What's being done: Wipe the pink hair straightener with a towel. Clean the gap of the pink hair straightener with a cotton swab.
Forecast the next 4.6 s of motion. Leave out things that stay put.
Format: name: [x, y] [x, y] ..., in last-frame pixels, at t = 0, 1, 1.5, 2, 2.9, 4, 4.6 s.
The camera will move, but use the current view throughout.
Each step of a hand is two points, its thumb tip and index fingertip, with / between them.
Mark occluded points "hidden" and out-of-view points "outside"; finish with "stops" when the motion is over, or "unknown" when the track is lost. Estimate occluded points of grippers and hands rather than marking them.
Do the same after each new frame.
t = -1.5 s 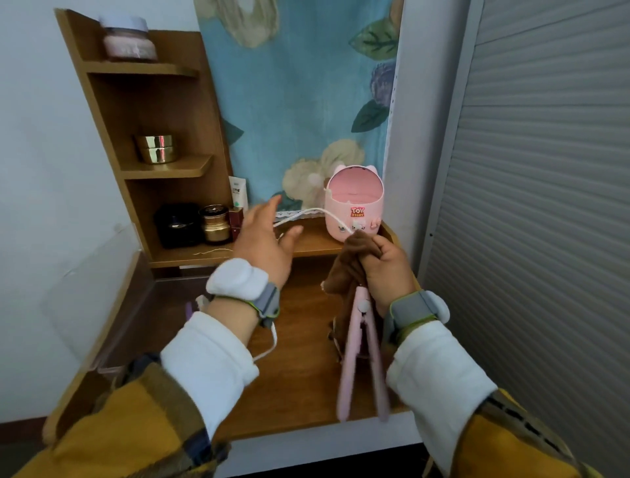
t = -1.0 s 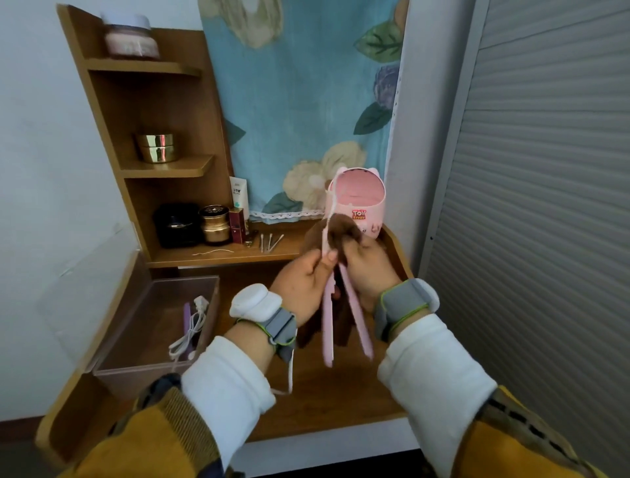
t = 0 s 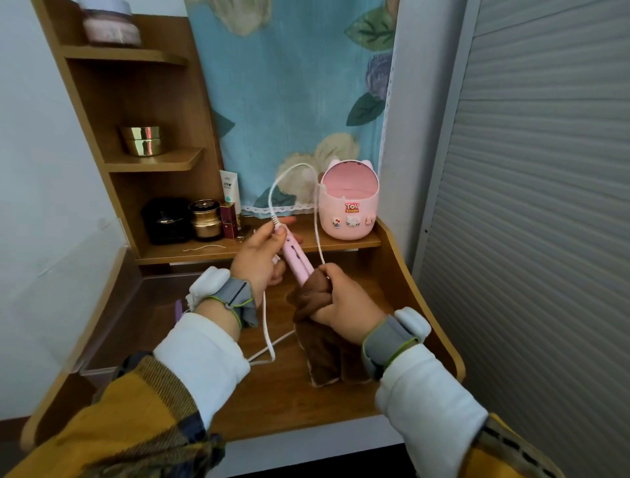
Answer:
pink hair straightener: [300, 266] [294, 320] [295, 332] stops
brown towel: [325, 330] [351, 331] [357, 362] stops
cotton swab: [268, 237] [268, 237] [268, 237] [268, 237] [284, 243] [292, 211] [301, 206]
left hand: [285, 226]/[298, 220] [297, 300]/[293, 316] [291, 316]/[277, 314] [261, 253]/[253, 255] [276, 243]/[278, 240] [295, 200]/[303, 203] [300, 210]/[306, 207]
right hand: [302, 307]/[306, 272] [362, 274]/[362, 277] [357, 323]/[353, 312] [292, 257]/[288, 250] [285, 240]/[279, 256] [293, 234]/[288, 236] [300, 212]/[298, 201]

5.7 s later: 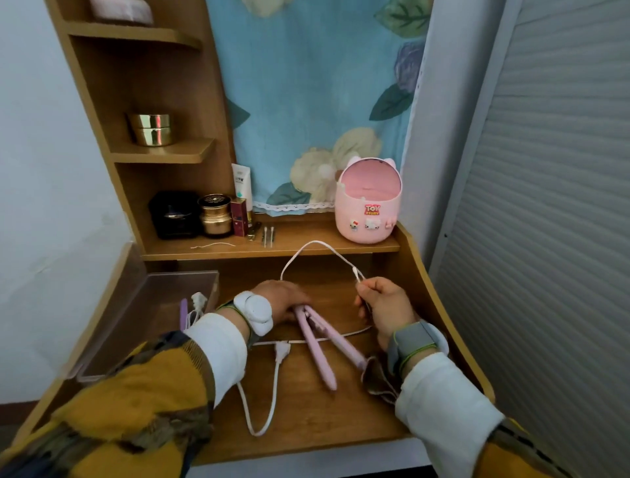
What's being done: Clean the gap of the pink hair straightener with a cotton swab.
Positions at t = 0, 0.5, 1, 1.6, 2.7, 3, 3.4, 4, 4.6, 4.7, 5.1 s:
pink hair straightener: [321, 340] [308, 248] [302, 277] [312, 287] [312, 287] [314, 288] [312, 286] [308, 286] [316, 290] stops
cotton swab: [359, 281] [362, 275] [318, 304] [312, 313] [310, 316] [309, 316] [307, 315] [320, 304] [332, 301] stops
left hand: [299, 312]/[314, 300] [293, 280]/[297, 272] [289, 305]/[294, 296] [299, 310]/[298, 296] stops
right hand: [359, 285]/[354, 290] [362, 278]/[357, 276] [319, 302]/[315, 302] [308, 308]/[308, 302] [307, 311]/[306, 310] [302, 307]/[304, 306] [309, 307]/[311, 307] [321, 301]/[317, 300] [330, 297]/[327, 294] [335, 297]/[331, 296] [339, 295]/[337, 292]

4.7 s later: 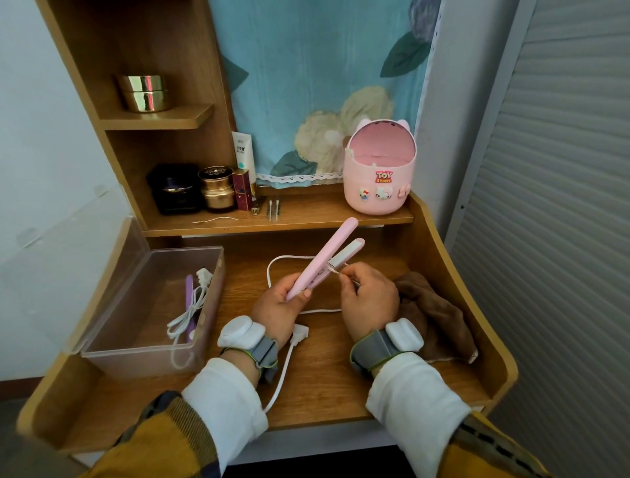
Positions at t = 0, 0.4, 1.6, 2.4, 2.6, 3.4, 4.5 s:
pink hair straightener: [322, 261] [324, 262] [322, 264] [330, 272] [328, 271] [332, 260] [327, 261]
cotton swab: [340, 274] [344, 273] [355, 273] [380, 261] [382, 264] [339, 277] [336, 277]
left hand: [307, 287]/[309, 267] [308, 288]/[309, 268] [306, 287]/[309, 268] [309, 291]/[313, 273] [309, 289]/[312, 272] [307, 278]/[314, 272] [305, 276]/[315, 282]
right hand: [345, 270]/[341, 269] [349, 268]/[347, 265] [353, 271]/[348, 271] [387, 260]/[382, 259] [390, 263]/[385, 263] [337, 274]/[337, 273] [336, 271]/[334, 271]

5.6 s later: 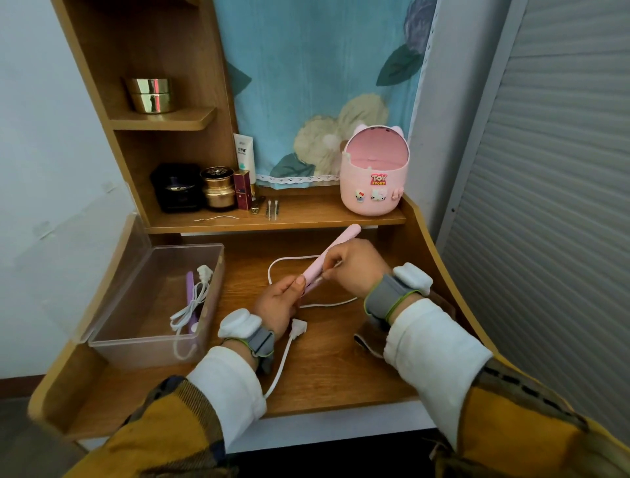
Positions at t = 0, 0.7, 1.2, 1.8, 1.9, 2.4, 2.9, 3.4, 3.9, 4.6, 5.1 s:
pink hair straightener: [317, 266] [309, 256] [306, 253] [316, 258] [318, 258] [320, 258] [321, 259] [322, 259] [325, 261] [322, 261] [318, 258]
cotton swab: [319, 278] [305, 285] [307, 286] [332, 266] [331, 267] [344, 258] [342, 260] [339, 266] [368, 251] [356, 261] [348, 266]
left hand: [303, 275]/[314, 281] [287, 266]/[300, 275] [288, 267]/[302, 277] [291, 269]/[299, 272] [293, 269]/[299, 273] [303, 271]/[308, 269] [300, 272]/[307, 270] [301, 272]/[306, 268] [302, 273]/[308, 267] [301, 273]/[308, 271] [295, 268]/[305, 277]
right hand: [328, 269]/[324, 270] [305, 277]/[303, 278] [315, 275]/[314, 279] [336, 260]/[334, 260] [334, 261]/[334, 263] [346, 251]/[347, 257] [341, 261]/[344, 267] [342, 261]/[345, 263] [376, 246]/[375, 251] [364, 258]/[360, 260] [355, 266]/[353, 273]

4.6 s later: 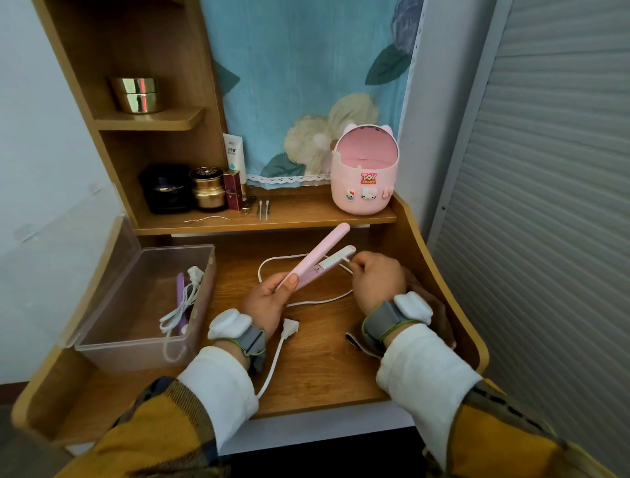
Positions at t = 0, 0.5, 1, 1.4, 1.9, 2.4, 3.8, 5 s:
cotton swab: [348, 260] [339, 265] [345, 265] [323, 269] [311, 276] [322, 264] [295, 289] [302, 285]
left hand: [292, 273]/[299, 270] [286, 268]/[296, 276] [293, 272]/[300, 272] [292, 273]/[300, 274] [286, 269]/[297, 271] [290, 272]/[301, 275] [279, 270]/[292, 274] [283, 271]/[295, 276]
right hand: [355, 256]/[352, 259] [346, 265]/[344, 272] [349, 253]/[347, 255] [328, 266]/[328, 272] [320, 270]/[318, 273] [323, 260]/[323, 267] [299, 282]/[296, 285] [307, 280]/[302, 283]

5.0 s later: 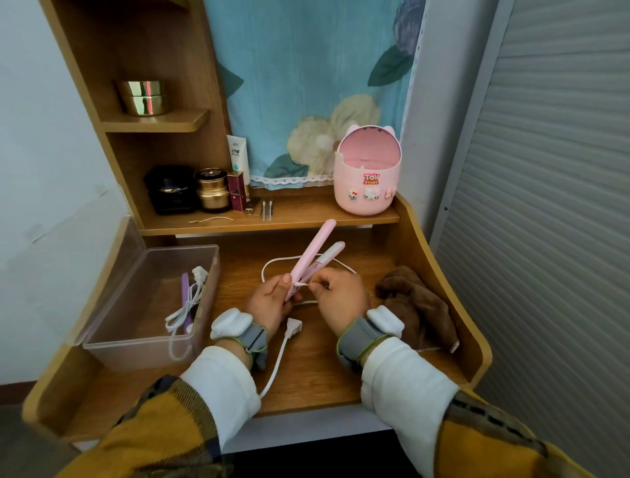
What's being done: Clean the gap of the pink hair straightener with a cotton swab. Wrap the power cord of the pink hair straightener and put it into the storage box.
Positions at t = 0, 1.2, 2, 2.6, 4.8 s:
pink hair straightener: [310, 259] [322, 263] [321, 260] [323, 213] [275, 280]
cotton swab: [305, 285] [317, 276] [336, 242] [374, 116] hidden
left hand: [286, 271]/[298, 276] [305, 276]/[306, 255] [307, 266]/[305, 249] [290, 213]/[291, 223] [276, 295]/[278, 303]
right hand: [310, 280]/[305, 283] [324, 272]/[319, 271] [346, 239]/[336, 243] [367, 117]/[368, 108] [335, 222]/[342, 228]

